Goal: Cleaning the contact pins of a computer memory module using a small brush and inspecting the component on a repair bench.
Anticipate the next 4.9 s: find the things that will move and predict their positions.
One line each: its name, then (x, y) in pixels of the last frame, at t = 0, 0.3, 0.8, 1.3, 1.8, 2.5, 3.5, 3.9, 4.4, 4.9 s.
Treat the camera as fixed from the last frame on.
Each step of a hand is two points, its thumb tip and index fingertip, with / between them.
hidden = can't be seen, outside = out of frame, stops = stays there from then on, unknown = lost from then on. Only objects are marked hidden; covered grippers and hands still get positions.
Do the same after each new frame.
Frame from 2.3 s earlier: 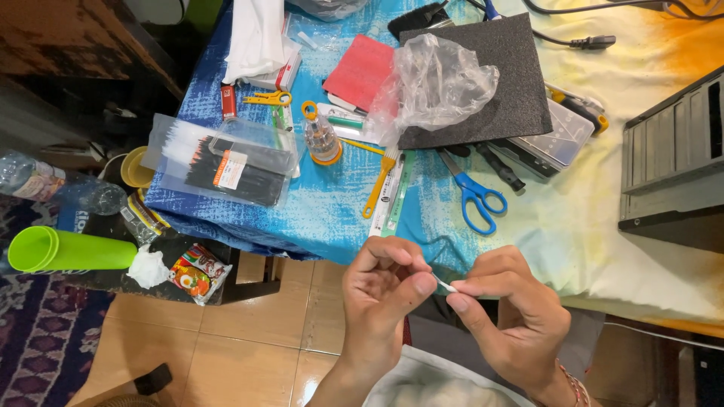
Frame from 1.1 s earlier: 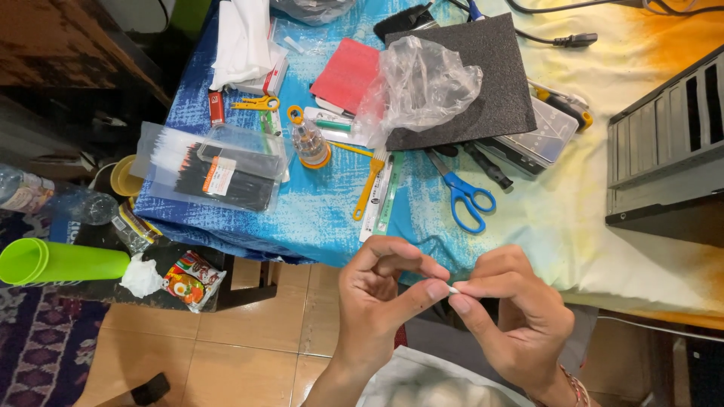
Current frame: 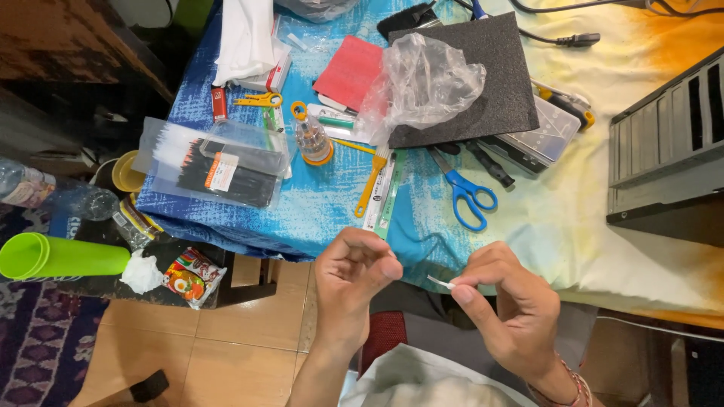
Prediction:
small thin white component with metal tip: (441, 283) (475, 281) (581, 369) outside (529, 321) (400, 278) (441, 161) (368, 92) outside hidden
left hand: (398, 261)/(384, 253) (432, 274)/(430, 298) (554, 360)/(555, 370) (489, 288)/(500, 253) (492, 327)/(494, 326) (387, 269)/(399, 271) (398, 150)/(417, 137) (310, 60)/(345, 76) outside unknown
right hand: (458, 287)/(456, 291) (494, 287)/(490, 293) (606, 381)/(591, 391) outside (542, 327)/(535, 325) (408, 285)/(400, 275) (458, 166)/(452, 165) (400, 110)/(386, 120) outside unknown

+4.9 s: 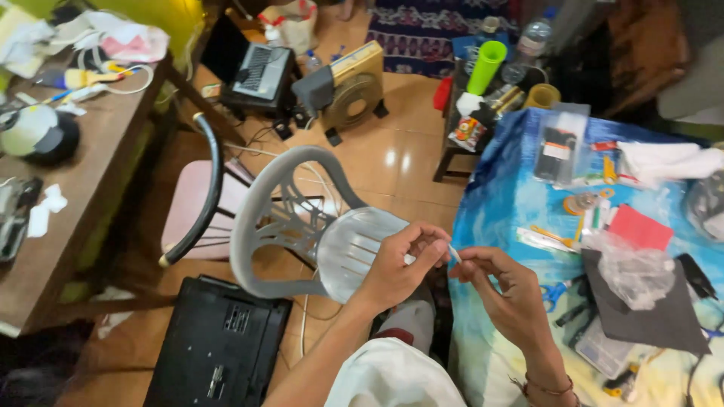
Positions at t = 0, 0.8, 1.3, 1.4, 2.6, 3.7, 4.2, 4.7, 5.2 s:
small thin white component with metal tip: (455, 254) (337, 267) (262, 308) (229, 312) (65, 265) (20, 101) (41, 88) (54, 81) (66, 80)
left hand: (442, 243)/(448, 243) (318, 267)/(326, 263) (245, 309)/(253, 309) (210, 313)/(219, 311) (54, 254)/(65, 245) (9, 99)/(13, 96) (31, 87)/(38, 87) (46, 83)/(53, 81) (59, 84)/(68, 85)
right hand: (468, 265)/(458, 259) (356, 273)/(350, 270) (274, 314)/(269, 302) (243, 314)/(236, 306) (86, 241)/(102, 258) (28, 100)/(27, 99) (49, 88)/(48, 88) (59, 82)/(59, 81) (68, 81)/(71, 83)

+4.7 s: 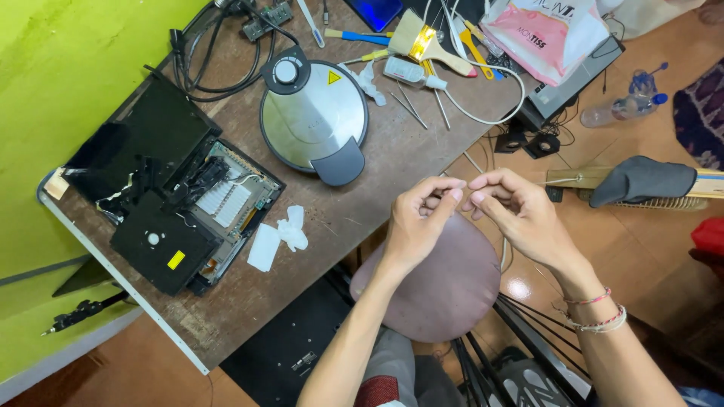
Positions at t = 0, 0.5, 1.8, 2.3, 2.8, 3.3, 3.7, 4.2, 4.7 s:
small thin white component with metal tip: (466, 189) (453, 146) (414, 116) (413, 110) (413, 109) (416, 119) (414, 128) hidden hidden
wide wooden paintbrush: (428, 46) (428, 46) (428, 46) (421, 50) (437, 59) (442, 90) (430, 100) (418, 100) (415, 102)
left hand: (458, 194)/(462, 184) (441, 153)/(446, 148) (416, 124)/(419, 122) (421, 137)/(425, 134) (421, 137)/(425, 136) (423, 139)/(426, 138) stops
right hand: (475, 197)/(468, 184) (462, 160)/(456, 152) (427, 114)/(413, 103) (437, 91)/(441, 50) (448, 94)/(446, 91) (453, 121)/(444, 127) (446, 129)/(438, 134) (435, 132)/(439, 118) (434, 139)/(436, 124)

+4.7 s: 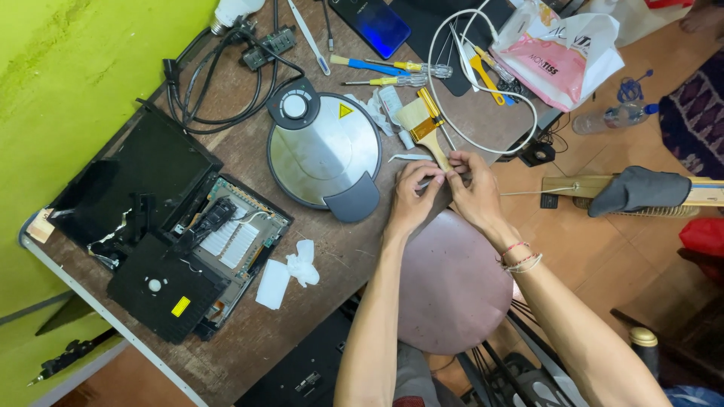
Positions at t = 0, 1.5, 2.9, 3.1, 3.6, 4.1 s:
small thin white component with metal tip: hidden (420, 201) (473, 318) (486, 343) (490, 401) outside
metal tweezers: (408, 157) (407, 177) (414, 189) stops
left hand: (442, 178)/(444, 175) (419, 205)/(419, 199) (471, 316)/(464, 305) (480, 340)/(472, 333) (471, 395)/(476, 398) outside
right hand: (450, 173)/(451, 156) (424, 187)/(425, 183) (482, 331)/(477, 320) (494, 347)/(486, 343) (507, 397)/(497, 404) outside

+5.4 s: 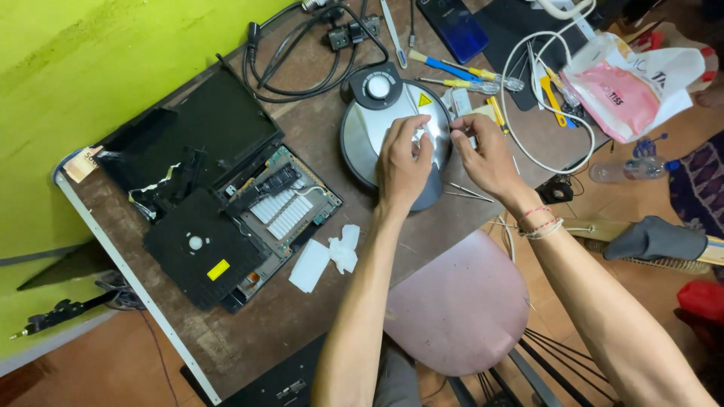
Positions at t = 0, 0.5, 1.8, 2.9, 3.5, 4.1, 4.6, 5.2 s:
small thin white component with metal tip: (422, 132) hidden (483, 214) outside hidden hidden hidden outside
white toothbrush: (393, 32) (393, 32) (526, 190) outside outside outside outside outside
left hand: (423, 134)/(428, 118) (416, 105)/(424, 86) (488, 224)/(480, 200) outside outside outside outside outside
right hand: (456, 131)/(455, 127) (415, 69)/(407, 67) (583, 205)/(595, 185) outside outside outside outside outside

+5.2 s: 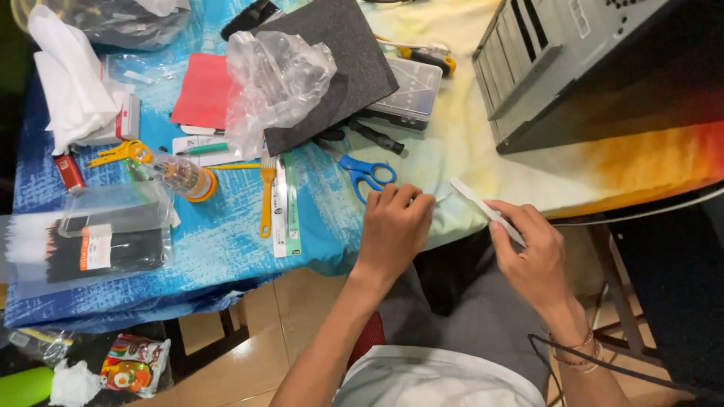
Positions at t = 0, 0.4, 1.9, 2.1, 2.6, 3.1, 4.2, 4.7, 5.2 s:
white toothbrush: (488, 210) (478, 217) (508, 208) (492, 206) (485, 217) (485, 225) (487, 212) (475, 210) (493, 201)
left hand: (422, 204)/(424, 210) (435, 200)/(436, 205) (435, 189)/(432, 195) (435, 189)/(435, 195) (437, 188)/(433, 195) (436, 187)/(434, 195) (432, 188)/(432, 196) (434, 188)/(432, 197) (439, 194)/(434, 199)
right hand: (495, 221)/(487, 202) (485, 226)/(473, 207) (513, 217)/(498, 196) (496, 215)/(484, 195) (488, 226)/(477, 205) (488, 237)/(479, 216) (489, 225)/(481, 204) (478, 223)/(469, 202) (505, 224)/(500, 202)

